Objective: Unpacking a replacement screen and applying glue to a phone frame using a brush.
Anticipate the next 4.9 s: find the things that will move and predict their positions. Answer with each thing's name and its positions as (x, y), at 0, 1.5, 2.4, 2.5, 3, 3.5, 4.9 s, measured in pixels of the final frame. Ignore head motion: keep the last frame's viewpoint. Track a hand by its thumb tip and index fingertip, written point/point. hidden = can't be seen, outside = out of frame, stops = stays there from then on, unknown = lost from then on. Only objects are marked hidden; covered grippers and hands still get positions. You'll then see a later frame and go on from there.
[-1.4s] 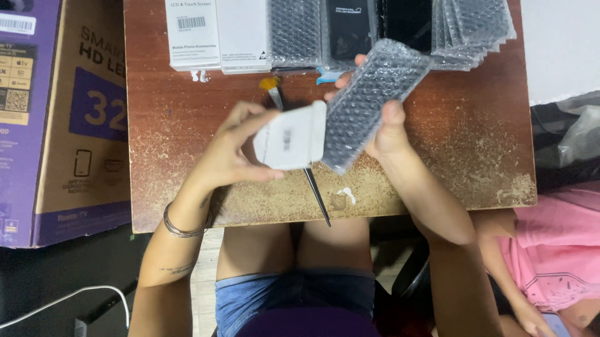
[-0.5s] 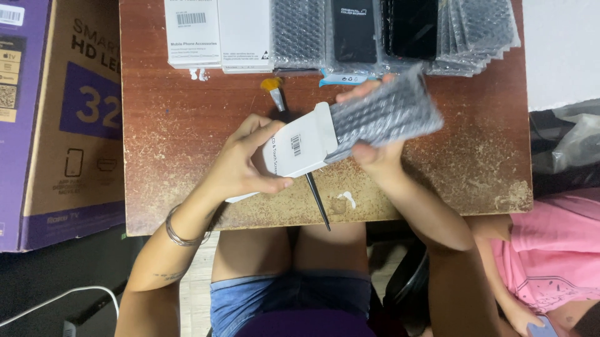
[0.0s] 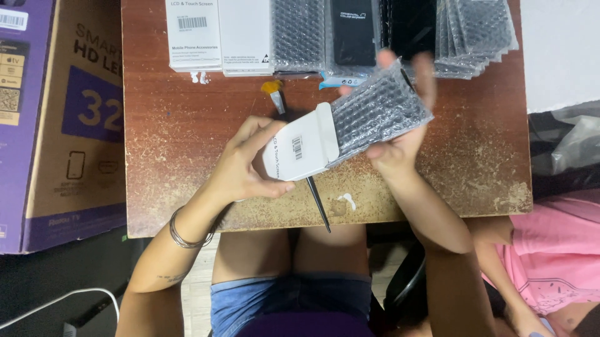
white LCD screen box: (292, 150) (280, 185) (282, 170) (282, 170) (287, 157) (291, 134) (279, 187)
left hand: (291, 187)/(284, 125) (294, 222)/(262, 181) (274, 214)/(258, 171) (275, 217)/(258, 172) (279, 194)/(267, 143) (246, 150)/(256, 112) (283, 182)/(251, 118)
right hand: (368, 155)/(410, 65) (284, 220)/(286, 148) (290, 202)/(295, 137) (291, 202)/(296, 137) (292, 191)/(302, 126) (298, 158)/(314, 107) (287, 212)/(288, 166)

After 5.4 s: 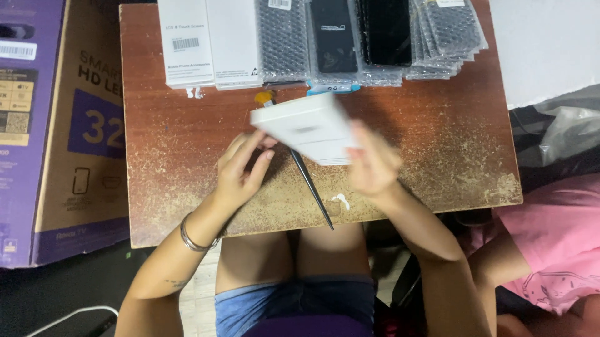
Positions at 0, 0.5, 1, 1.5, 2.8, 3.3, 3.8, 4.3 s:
white LCD screen box: (309, 129) (487, 132) (472, 150) (269, 151) (234, 108) (234, 109) (238, 109) (218, 127)
left hand: (268, 152)/(267, 131) (251, 129)/(251, 115) (262, 137)/(253, 116) (250, 161)/(257, 141) (232, 148)/(183, 113) (231, 146)/(184, 111) (239, 145)/(192, 106) (255, 151)/(241, 104)
right hand: (357, 148)/(362, 130) (514, 140)/(510, 122) (487, 157)/(485, 145) (303, 132)/(273, 122) (275, 168)/(291, 130) (275, 168)/(293, 130) (271, 170)/(293, 139) (266, 169)/(256, 172)

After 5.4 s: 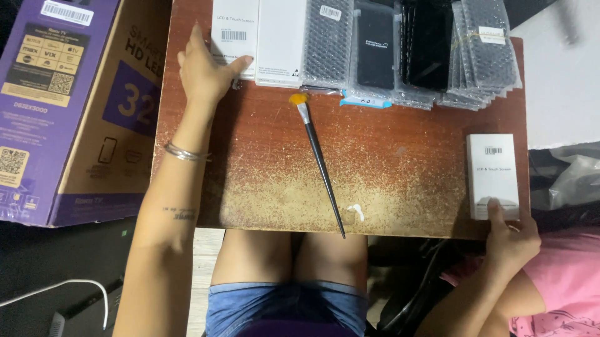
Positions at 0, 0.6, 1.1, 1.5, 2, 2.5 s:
white LCD screen box: (234, 28) (194, 47) (281, 106) (284, 107) (291, 118) (282, 112)
left hand: (250, 57)/(193, 27) (212, 82)/(205, 63) (298, 127)/(297, 107) (291, 118)/(295, 104) (256, 92)/(250, 79) (251, 98)/(227, 79)
right hand: (493, 199)/(517, 199) (445, 171)/(461, 167) (310, 149)/(316, 143) (311, 157)/(313, 150) (329, 152)/(341, 116) (325, 137)/(327, 135)

